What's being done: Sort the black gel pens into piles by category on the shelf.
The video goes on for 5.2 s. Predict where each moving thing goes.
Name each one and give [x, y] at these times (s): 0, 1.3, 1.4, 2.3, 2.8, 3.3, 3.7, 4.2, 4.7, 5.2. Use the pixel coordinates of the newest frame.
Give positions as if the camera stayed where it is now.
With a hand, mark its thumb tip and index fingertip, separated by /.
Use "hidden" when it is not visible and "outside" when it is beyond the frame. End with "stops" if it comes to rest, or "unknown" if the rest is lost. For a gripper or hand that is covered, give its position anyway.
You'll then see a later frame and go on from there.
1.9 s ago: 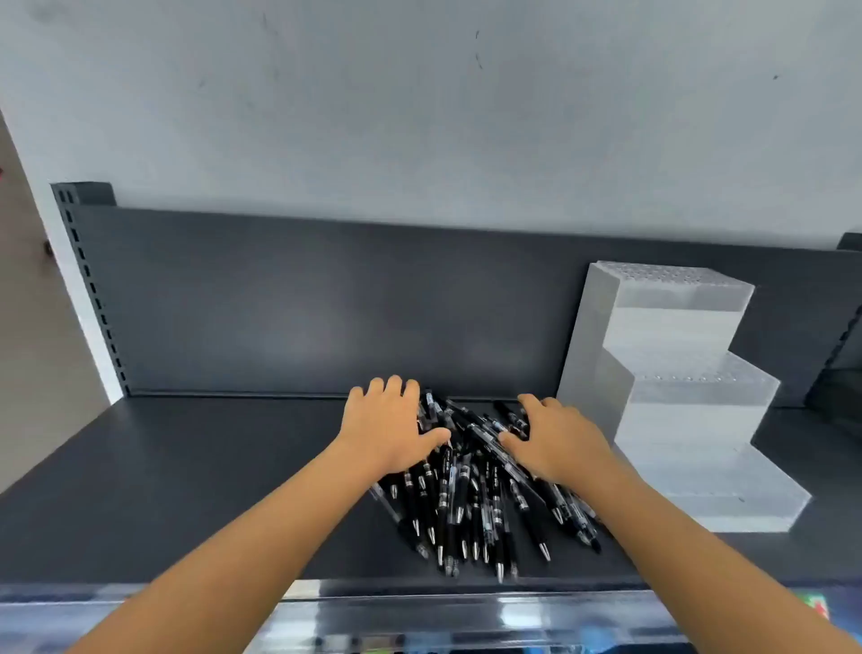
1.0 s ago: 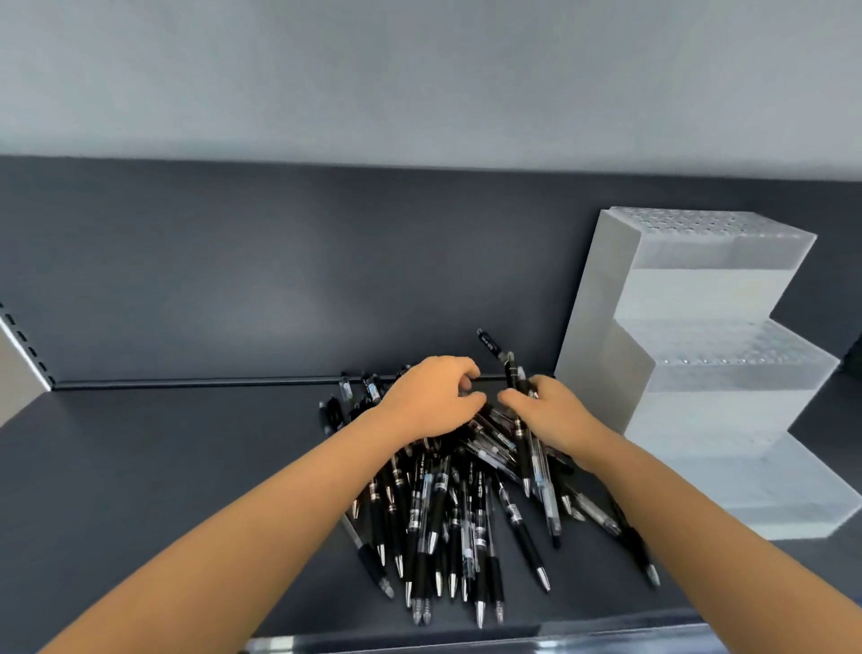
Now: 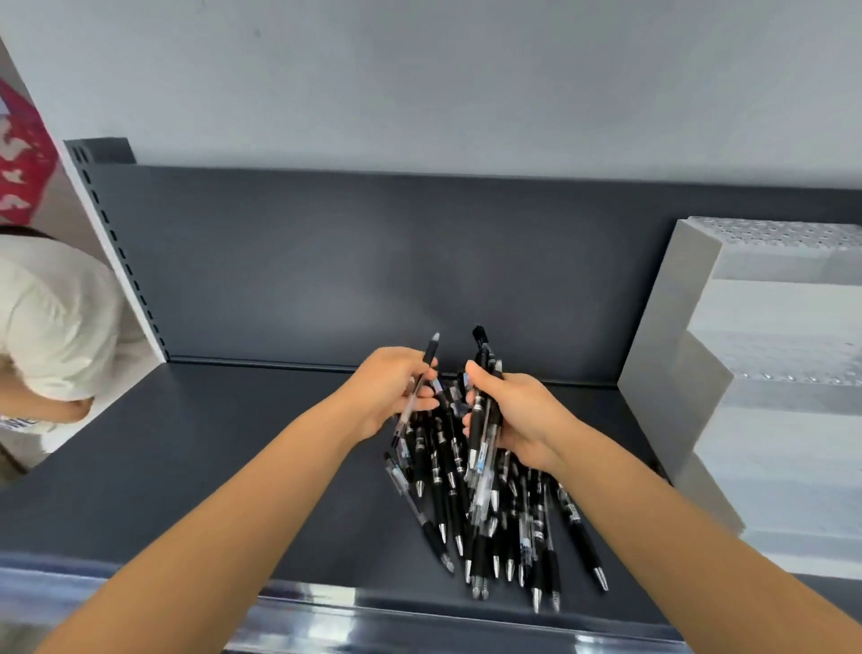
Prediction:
bunch of black gel pens: [482, 421] [260, 448] [265, 449] [261, 441] [200, 435] [191, 429] [189, 415] [252, 406] [312, 374] [325, 403]
clear-barrel gel pen: [415, 391] [199, 421] stops
clear-barrel gel pen: hidden hidden hidden [231, 459] [162, 422] [176, 422] stops
clear-barrel gel pen: hidden hidden hidden hidden hidden [186, 472] [185, 447] [144, 457] [157, 422] [157, 422]
solid black gel pen: hidden hidden hidden hidden hidden hidden hidden [224, 447] [267, 436] [276, 427]
left hand: [429, 369]/[441, 369] [213, 394]/[183, 393] [255, 407]/[240, 416] [242, 411]/[237, 426] [169, 401]/[156, 417] [179, 441]/[163, 460] [171, 424]/[140, 444] [200, 396]/[170, 400] [277, 425]/[271, 432] [297, 408]/[274, 411]
right hand: [464, 363]/[464, 388] [257, 381]/[260, 410] [261, 380]/[265, 409] [276, 365]/[268, 394] [209, 374]/[197, 387] [216, 377]/[205, 374] [218, 371]/[205, 370] [257, 381]/[248, 381] [311, 378]/[295, 388] [324, 412]/[324, 439]

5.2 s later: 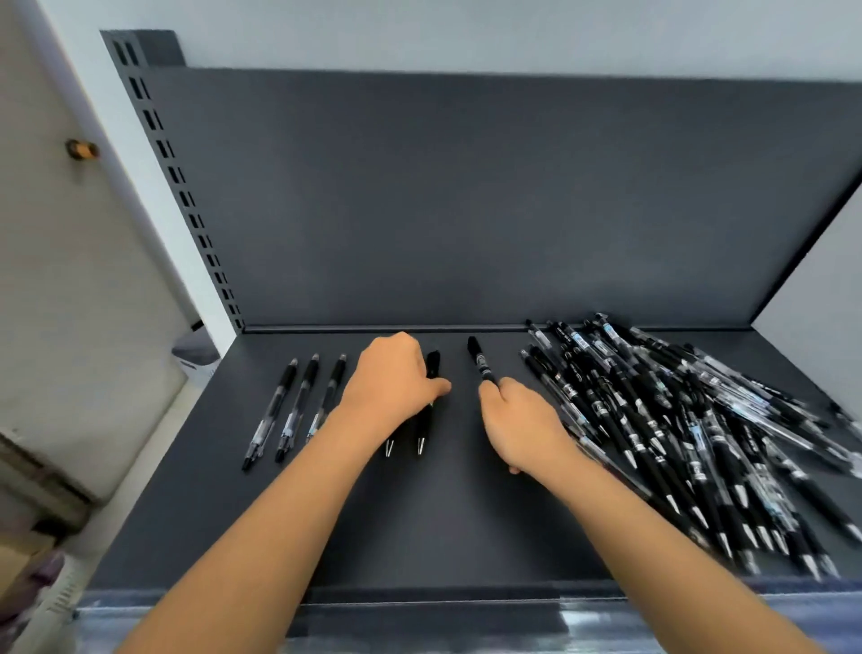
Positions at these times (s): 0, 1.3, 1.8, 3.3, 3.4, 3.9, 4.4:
bunch of black gel pens: hidden hidden [741, 392] [632, 363] [562, 367] [367, 388] [345, 379]
clear-barrel gel pen: hidden hidden hidden [566, 326] [466, 341] [261, 407] [263, 417]
left hand: [445, 378]/[415, 383] [741, 368]/[698, 350] [707, 343]/[673, 330] [578, 324]/[569, 325] [482, 346]/[462, 344] [283, 397]/[263, 387] [306, 396]/[274, 370]
right hand: [488, 381]/[491, 411] [744, 370]/[740, 348] [694, 370]/[708, 378] [603, 333]/[590, 344] [531, 336]/[518, 345] [336, 355]/[341, 365] [321, 358]/[318, 367]

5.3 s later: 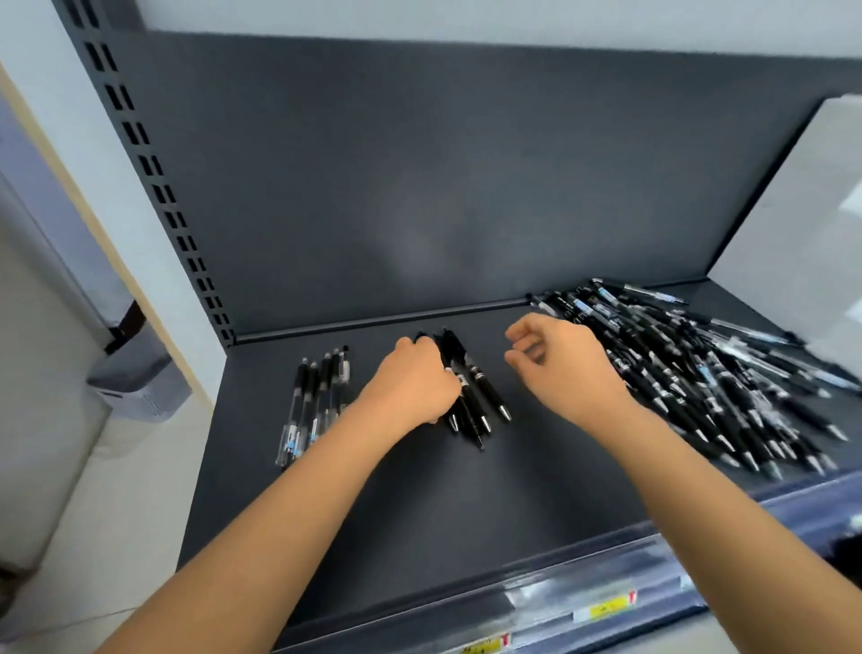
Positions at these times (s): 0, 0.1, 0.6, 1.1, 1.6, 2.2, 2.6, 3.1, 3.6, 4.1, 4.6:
bunch of black gel pens: hidden hidden hidden hidden [766, 357] [775, 339] [795, 285] [668, 352] [525, 373] [550, 383] [414, 389]
solid black gel pen: hidden hidden hidden hidden hidden hidden [788, 274] [649, 340] [457, 384] hidden hidden
clear gel pen with blue label: hidden hidden hidden hidden hidden hidden hidden hidden [501, 349] [521, 348] [308, 381]
left hand: [447, 370]/[435, 371] [466, 356]/[443, 345] [773, 321]/[728, 297] [753, 314]/[718, 302] [704, 328]/[672, 336] [673, 304]/[684, 306] [796, 256]/[792, 280] [661, 322]/[657, 327] [473, 362]/[454, 365] [505, 312]/[486, 341] [335, 354]/[314, 375]
right hand: [509, 353]/[506, 338] [545, 342]/[540, 325] [787, 342]/[775, 326] [752, 358]/[785, 353] [732, 339]/[780, 346] [738, 343]/[763, 338] [780, 248]/[771, 278] [644, 314]/[622, 333] [494, 341]/[490, 357] [517, 346]/[506, 354] [393, 340]/[375, 356]

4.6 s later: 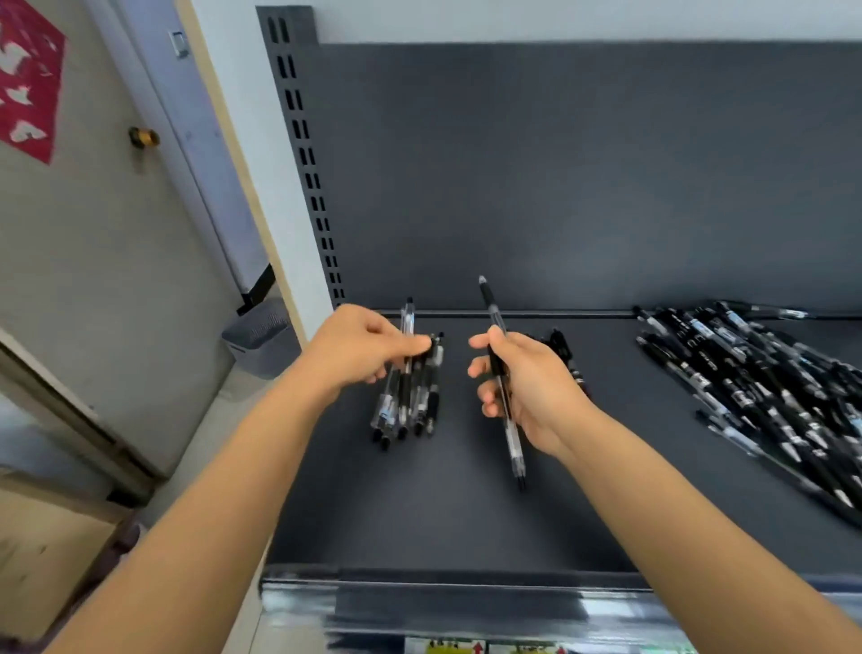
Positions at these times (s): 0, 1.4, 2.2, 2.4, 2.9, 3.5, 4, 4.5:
bunch of black gel pens: hidden hidden hidden hidden hidden [850, 363] [834, 346] outside
left hand: [433, 336]/[411, 353] [696, 343]/[641, 300] outside [857, 325]/[845, 325] [744, 298]/[751, 304] [845, 366]/[821, 370] [850, 363]/[837, 373] outside
right hand: [488, 331]/[468, 344] [706, 384]/[702, 353] outside outside outside [845, 371]/outside [812, 344]/outside outside

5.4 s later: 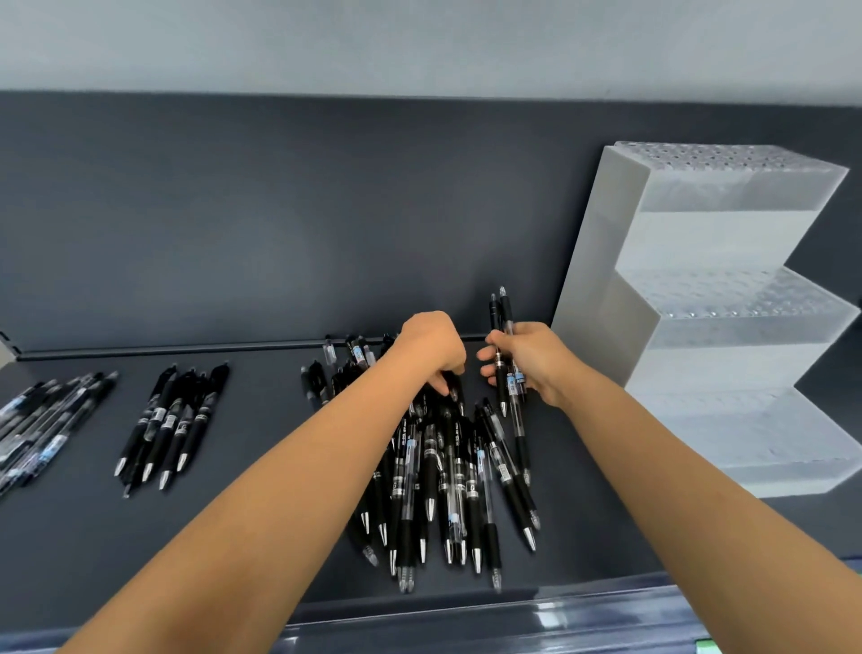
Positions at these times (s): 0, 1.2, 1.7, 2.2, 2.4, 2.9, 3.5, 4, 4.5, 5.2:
bunch of black gel pens: [506, 357] [198, 406] [50, 421] [53, 420] [39, 421] [91, 405] [230, 416] [84, 418] hidden hidden
clear gel pen with blue label: hidden [73, 379] outside outside outside hidden hidden hidden hidden hidden
solid black gel pen: hidden hidden hidden hidden hidden [101, 385] [164, 432] hidden hidden hidden
left hand: [465, 357]/[448, 361] [122, 379]/[114, 386] outside outside outside [107, 358]/[127, 367] [209, 387]/[153, 390] [45, 352]/[24, 372] [101, 359]/[97, 360] [485, 386]/[460, 384]
right hand: [491, 334]/[485, 342] [166, 383]/[160, 403] [13, 416]/[30, 417] [18, 409]/[39, 411] [29, 406]/[17, 413] [75, 397]/[68, 388] [196, 423]/[223, 405] [50, 436]/[100, 395] [101, 398]/[124, 369] [498, 438]/[537, 421]

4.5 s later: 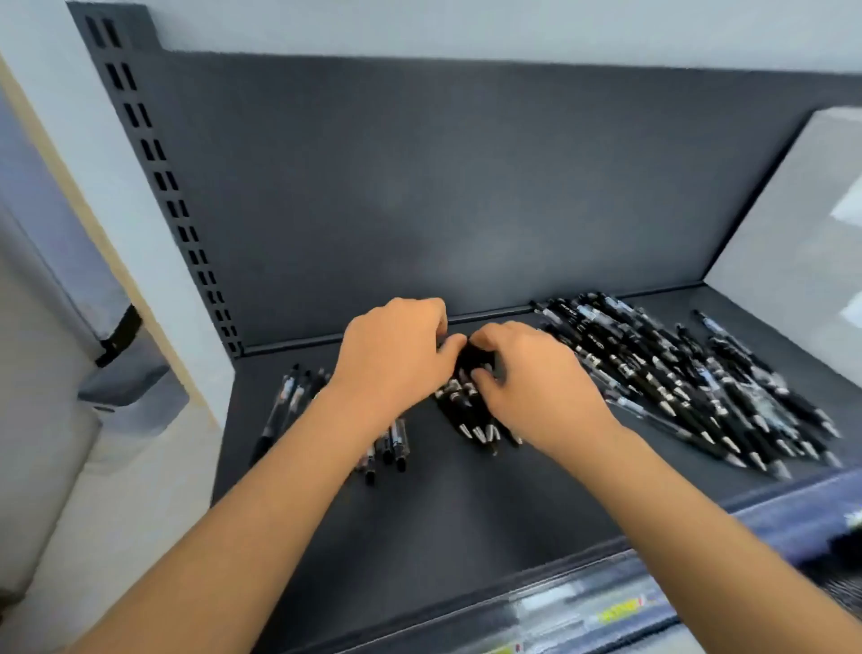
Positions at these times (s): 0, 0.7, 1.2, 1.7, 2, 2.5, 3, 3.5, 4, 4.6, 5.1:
bunch of black gel pens: hidden [773, 374] [774, 377] [785, 375] [810, 361] [810, 361] [799, 370] [772, 366] [550, 420] [540, 380] [525, 364]
pair of black gel pens: hidden hidden [747, 416] [754, 421] [758, 414] [769, 399] [769, 389] hidden hidden hidden hidden
solid black gel pen: hidden hidden hidden hidden hidden hidden hidden [760, 368] [527, 418] [432, 376] hidden
left hand: [464, 329]/[441, 332] [763, 319]/[727, 322] [726, 326]/[713, 328] [759, 375]/[764, 369] [776, 373]/[772, 375] [778, 356]/[789, 370] [777, 353]/[787, 367] [766, 304]/[751, 332] [519, 362]/[513, 392] [441, 350]/[432, 374] [498, 319]/[480, 346]
right hand: [473, 365]/[469, 338] [764, 363]/[772, 349] [742, 352]/[774, 359] [755, 345]/[788, 358] [771, 322]/[773, 343] [793, 295]/[782, 333] [775, 336]/[778, 339] [764, 279]/[729, 339] [513, 337]/[495, 398] [502, 321]/[497, 351] [500, 316]/[489, 331]

